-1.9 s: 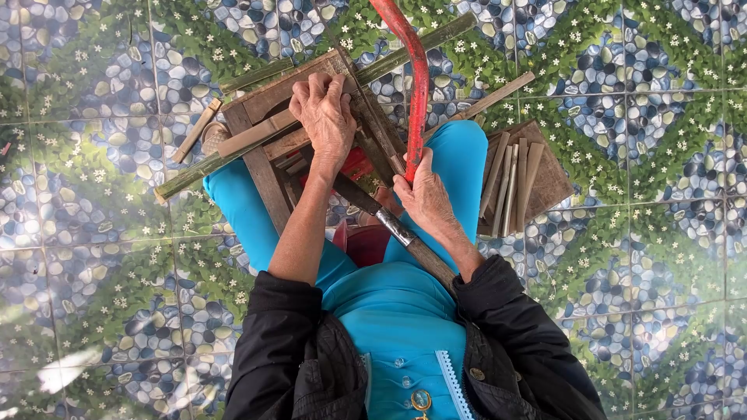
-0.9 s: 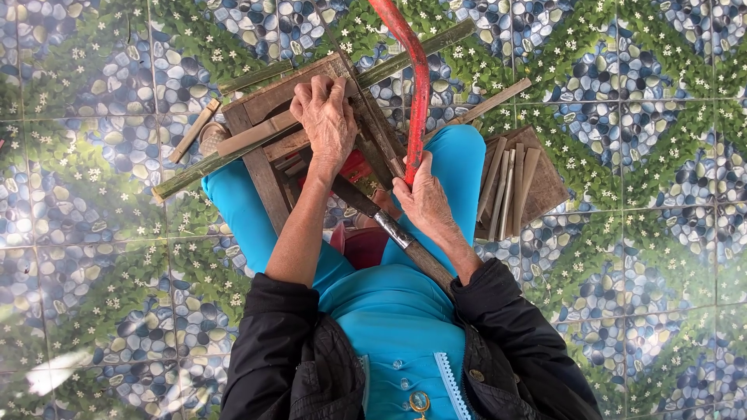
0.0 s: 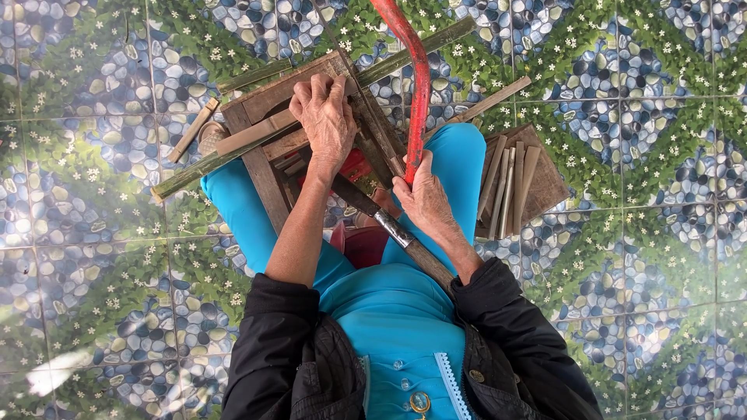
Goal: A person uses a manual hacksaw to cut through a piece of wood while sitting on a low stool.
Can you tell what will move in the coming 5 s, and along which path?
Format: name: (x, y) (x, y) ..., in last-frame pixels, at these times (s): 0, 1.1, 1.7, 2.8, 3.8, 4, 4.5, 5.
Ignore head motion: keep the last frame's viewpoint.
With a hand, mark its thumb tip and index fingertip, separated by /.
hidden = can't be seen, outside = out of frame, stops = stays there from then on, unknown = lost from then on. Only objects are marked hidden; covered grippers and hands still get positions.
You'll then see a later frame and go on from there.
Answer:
red hacksaw: (421, 83) (421, 84) (427, 86) (434, 97) (437, 99) (428, 94) (425, 94) (422, 94)
right hand: (398, 178)/(411, 156) (399, 179)/(407, 158) (400, 184)/(413, 161) (406, 196)/(416, 178) (407, 201)/(418, 181) (403, 191)/(415, 169) stops

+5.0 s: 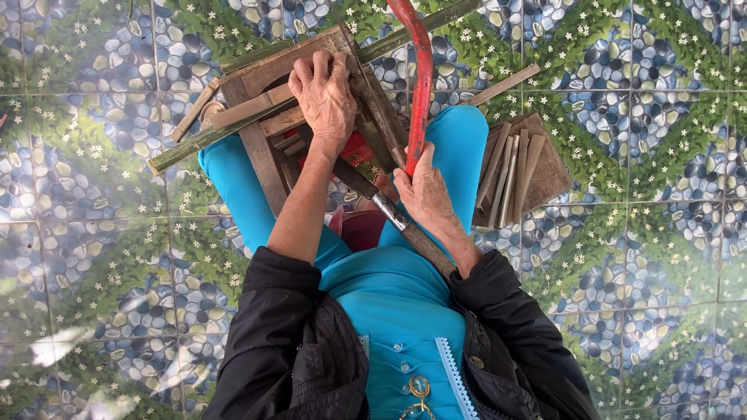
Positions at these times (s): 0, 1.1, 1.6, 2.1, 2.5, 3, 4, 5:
red hacksaw: (424, 73) (420, 79) (429, 78) (427, 78) (406, 76) stops

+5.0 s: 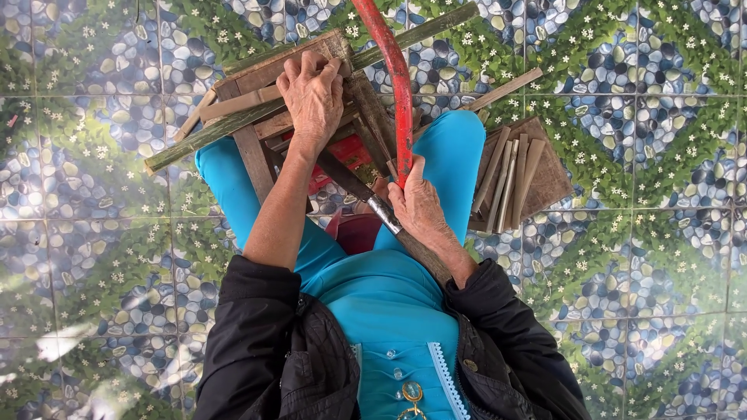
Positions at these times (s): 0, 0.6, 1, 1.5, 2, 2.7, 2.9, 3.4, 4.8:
red hacksaw: (400, 83) (405, 84) (414, 81) stops
short brown wooden slat: (272, 93) (273, 102) (276, 98) (276, 102) (276, 101) (273, 100) (273, 102) (283, 118) (273, 101)
left hand: (334, 72)/(338, 65) (330, 74)/(336, 71) (337, 77)/(338, 67) (328, 79)/(334, 64) (330, 80)/(333, 66) (323, 83)/(333, 64) (334, 80)/(333, 58) (323, 77)/(319, 71) (325, 75)/(317, 66)

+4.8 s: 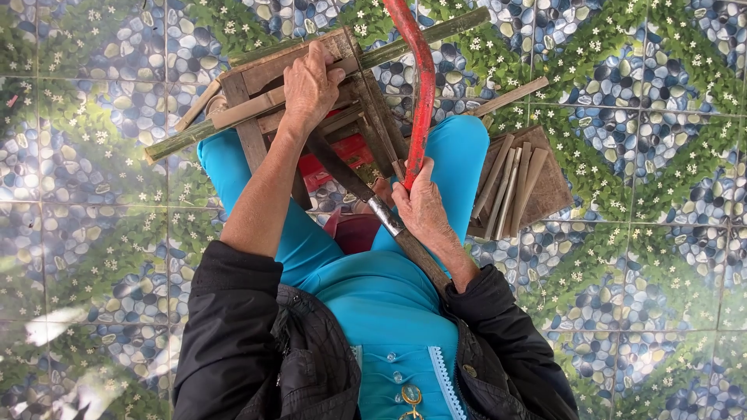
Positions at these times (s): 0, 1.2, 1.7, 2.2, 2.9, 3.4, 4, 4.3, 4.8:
red hacksaw: (426, 82) (422, 83) (416, 79) (423, 83) (420, 76) (417, 68) (418, 81) (428, 81) (425, 80)
left hand: (334, 72)/(326, 63) (347, 78)/(330, 69) stops
right hand: (396, 185)/(417, 159) (397, 185)/(415, 161) (394, 181)/(408, 159) (396, 188)/(415, 165) (392, 179)/(404, 170) (387, 167)/(397, 155) (398, 183)/(412, 164) (392, 182)/(403, 170) (396, 179)/(409, 174)

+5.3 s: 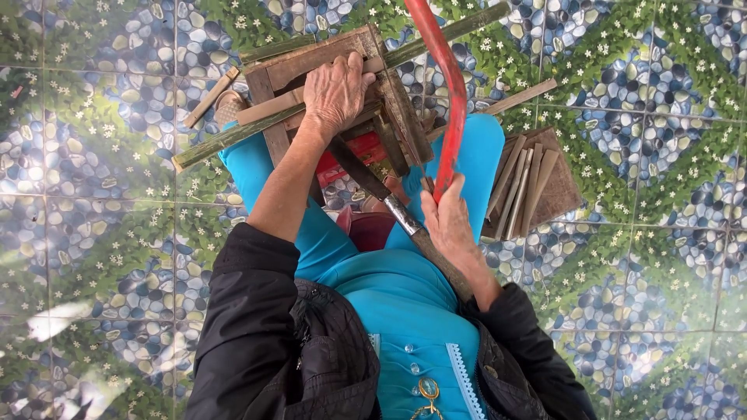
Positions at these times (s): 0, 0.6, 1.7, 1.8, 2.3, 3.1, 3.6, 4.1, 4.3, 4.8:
red hacksaw: (456, 91) (452, 73) (449, 73) (452, 79) (461, 81) (471, 84) (468, 87) (463, 82) (465, 83) (472, 89)
right hand: (423, 193)/(437, 192) (417, 173)/(431, 175) (414, 179)/(426, 175) (416, 195)/(447, 167) (419, 188)/(432, 181) (419, 193)/(429, 185) (417, 193)/(429, 183) (419, 190)/(430, 177) (419, 190)/(428, 179) (419, 196)/(430, 186)

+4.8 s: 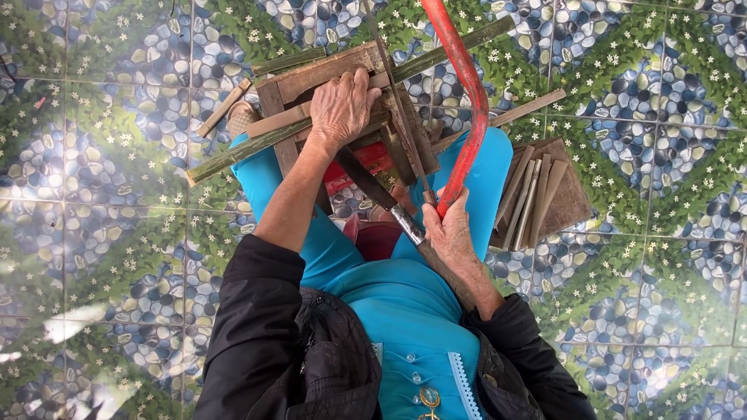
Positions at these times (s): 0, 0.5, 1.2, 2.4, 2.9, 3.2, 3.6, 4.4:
red hacksaw: (479, 103) (463, 97) (474, 102) (475, 99) (464, 98) (457, 103) (458, 105) (463, 102)

